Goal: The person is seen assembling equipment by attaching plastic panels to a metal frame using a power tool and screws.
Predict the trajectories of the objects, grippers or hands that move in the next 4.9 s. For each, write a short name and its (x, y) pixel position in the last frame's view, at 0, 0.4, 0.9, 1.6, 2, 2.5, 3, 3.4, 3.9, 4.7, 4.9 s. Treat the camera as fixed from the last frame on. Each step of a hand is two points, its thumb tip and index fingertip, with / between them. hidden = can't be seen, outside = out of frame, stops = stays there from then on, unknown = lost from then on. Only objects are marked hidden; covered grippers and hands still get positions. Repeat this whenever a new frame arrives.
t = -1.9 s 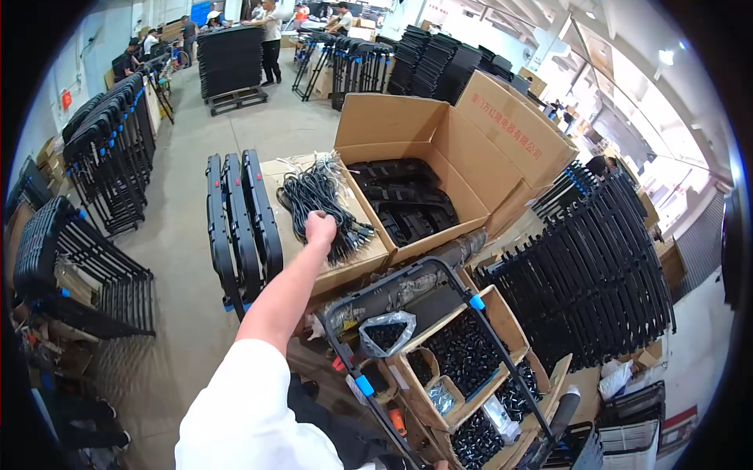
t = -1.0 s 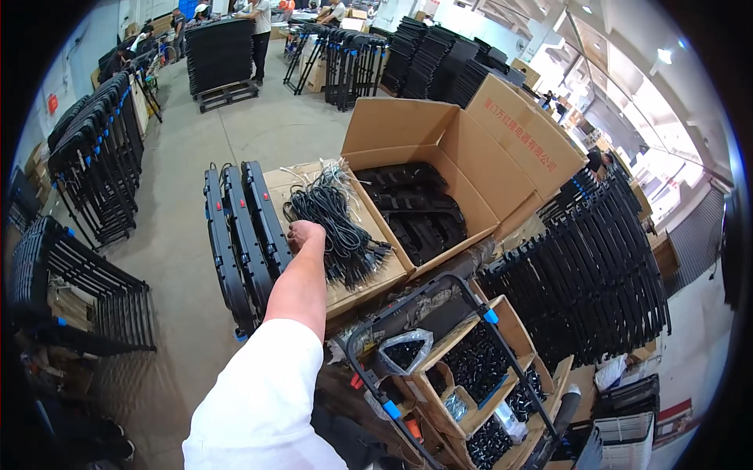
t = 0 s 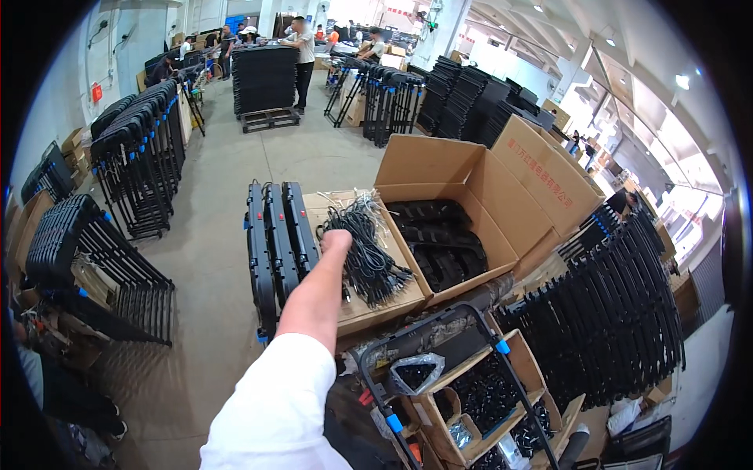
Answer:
black power cord with white and green leads: (333, 244) (384, 250) (427, 243) (459, 389) (462, 422) (455, 444) (444, 427) (455, 432) (440, 463) (480, 469) (450, 469)
left hand: (377, 246)/(374, 248) (391, 216)/(395, 225) (427, 251)/(427, 246) (463, 403)/(458, 405) (451, 429)/(445, 430) (440, 443)/(435, 448) (438, 435)/(425, 443) (429, 438)/(418, 445) outside (402, 440)/(414, 432) (446, 429)/(455, 423)
right hand: outside outside outside outside outside (474, 450)/(472, 442) (493, 411)/(484, 404) (508, 422)/(502, 415) (507, 450)/(506, 447) outside outside

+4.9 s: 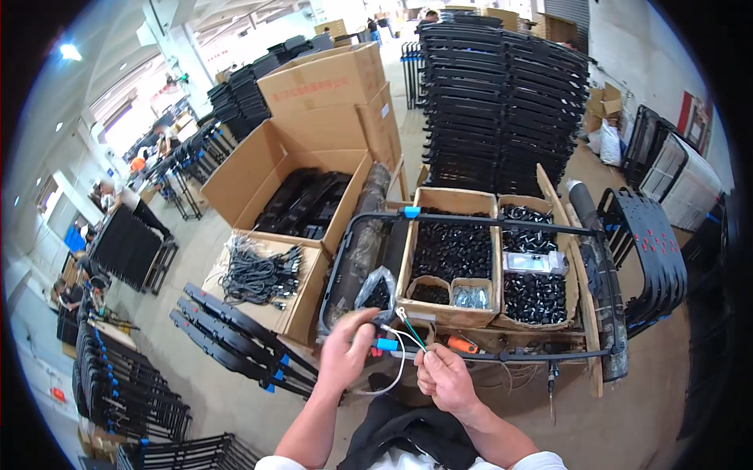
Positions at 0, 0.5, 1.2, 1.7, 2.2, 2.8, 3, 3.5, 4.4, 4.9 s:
black power cord with white and green leads: (420, 347) (393, 379) (361, 379) (361, 372) (359, 374) (359, 372) (357, 371) (354, 371) (353, 363) (351, 350)
left hand: (367, 330)/(372, 318) (380, 355)/(394, 363) (355, 366)/(363, 369) (352, 354)/(361, 359) (354, 352)/(362, 360) (353, 351)/(359, 361) (354, 351)/(360, 359) (346, 377)/(350, 375) (344, 384)/(351, 392) (341, 372)/(348, 371)
right hand: (430, 354)/(419, 365) (400, 392)/(394, 386) (373, 390)/(374, 391) (369, 381)/(374, 382) (365, 382)/(367, 381) (361, 384)/(365, 382) (360, 383)/(363, 382) (355, 365)/(356, 370) (353, 333)/(357, 340) (378, 297)/(374, 304)

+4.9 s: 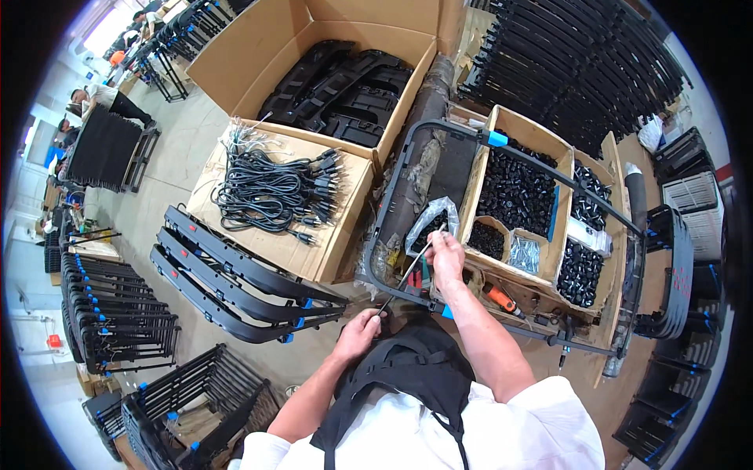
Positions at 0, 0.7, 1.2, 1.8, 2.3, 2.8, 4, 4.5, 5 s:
black power cord with white and green leads: (394, 294) (398, 273) (400, 268) (397, 266) (396, 266) (402, 269) (405, 276) (408, 270) (414, 272)
left hand: (379, 319)/(385, 314) (391, 300)/(398, 303) (365, 314)/(369, 300) (392, 299)/(395, 297) (396, 299)/(400, 304) (396, 298)/(401, 303) (401, 296)/(403, 303) (404, 292)/(407, 298) (408, 291)/(412, 296)
right hand: (436, 232)/(429, 238) (403, 241)/(404, 252) (405, 229)/(408, 240) (396, 225)/(393, 231) (394, 227)/(394, 233) (440, 239)/(438, 237) (427, 247)/(432, 235) (440, 229)/(444, 225) (450, 228)/(441, 226)

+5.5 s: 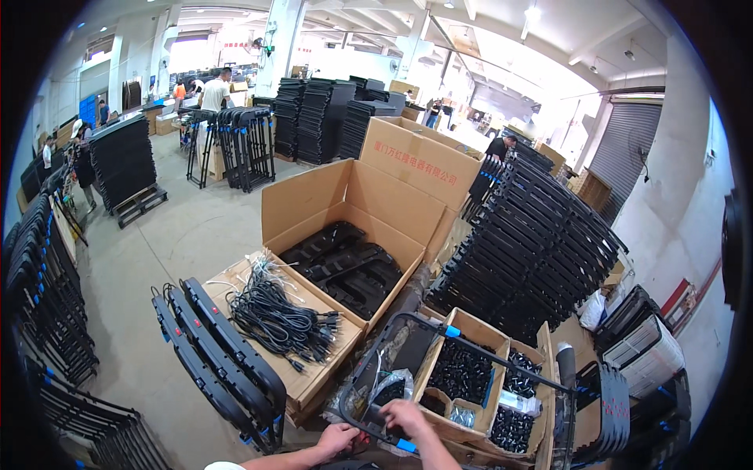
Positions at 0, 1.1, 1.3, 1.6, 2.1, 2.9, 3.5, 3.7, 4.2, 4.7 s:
black power cord with white and green leads: (362, 421) (358, 427) (361, 428) (360, 433) (357, 435) (352, 438) (350, 433) stops
small black cord clip: (382, 415) (343, 437) (351, 437) (369, 455) (357, 437) (351, 440) (349, 434) (347, 432) stops
left hand: (358, 430)/(359, 434) (356, 443)/(358, 441) (358, 438)/(359, 440) (356, 432)/(357, 437) (355, 431)/(351, 435) (346, 440)/(345, 445) stops
right hand: (388, 411)/(380, 413) (349, 440)/(349, 436) (356, 441)/(357, 436) (373, 453)/(370, 451) (359, 435)/(355, 433) (357, 443)/(356, 438) (355, 437)/(354, 433) stops

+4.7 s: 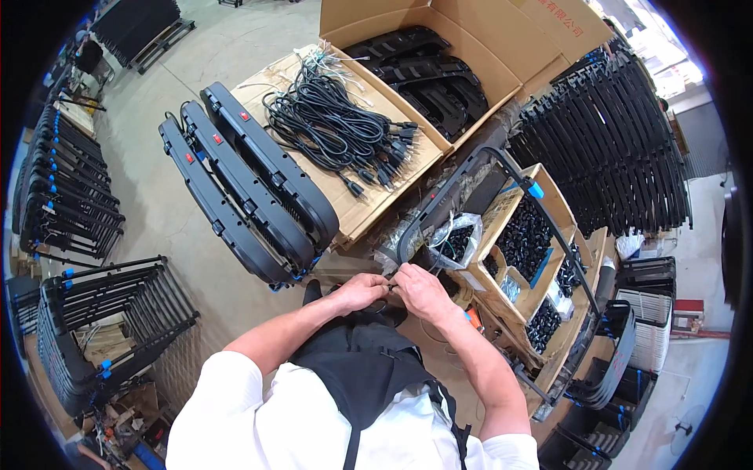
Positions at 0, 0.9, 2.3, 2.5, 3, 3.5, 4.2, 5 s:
black power cord with white and green leads: (393, 284) (399, 286) (396, 288) (393, 283) (400, 277) (406, 269) (404, 271) (400, 283)
red-handled pliers: hidden (418, 274) (406, 318) (405, 316) (401, 318) (403, 316) (400, 311) (423, 342)
left hand: (387, 290)/(390, 294) (388, 293)/(382, 297) (393, 285)/(393, 291) (391, 282)/(390, 284) (397, 280)/(398, 280) (429, 262)/(413, 252) (434, 258)/(418, 252) (434, 257)/(418, 254)
right hand: (401, 290)/(400, 284) (403, 276)/(420, 269) (386, 331)/(408, 302) (384, 331)/(408, 302) (376, 326)/(413, 303) (379, 319)/(411, 297) (376, 311)/(413, 295) (396, 344)/(403, 334)

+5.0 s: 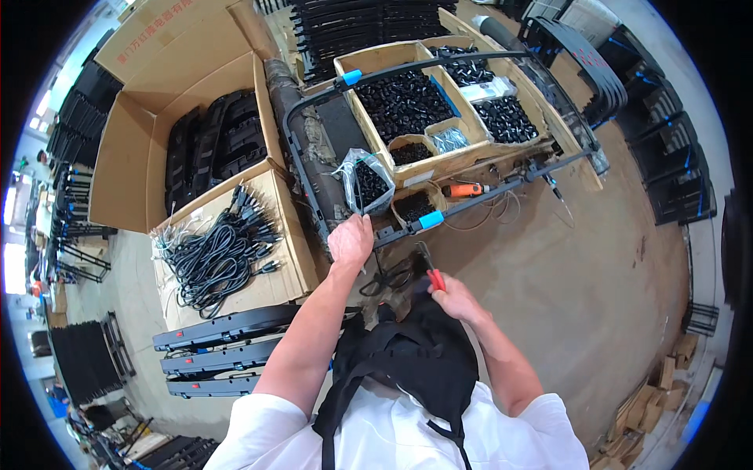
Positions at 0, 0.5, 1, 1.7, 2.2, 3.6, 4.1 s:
black power cord with white and green leads: (376, 261) (369, 251) (364, 191) stops
red-handled pliers: (433, 274) (383, 246) stops
black vented plastic panel: hidden hidden hidden (217, 153) (190, 122) (347, 176) (349, 180)
left hand: (366, 217)/(359, 229) (372, 220)/(366, 218) (295, 182)/(293, 184) (226, 188)/(225, 193) (122, 88)/(119, 96) (333, 229)/(319, 224) (329, 237)/(318, 227)
right hand: (434, 290)/(431, 276) (384, 266)/(388, 268) (395, 276)/(397, 276) (496, 239)/(496, 236) (394, 113)/(387, 94) (352, 176)/(353, 167) (351, 184)/(355, 174)

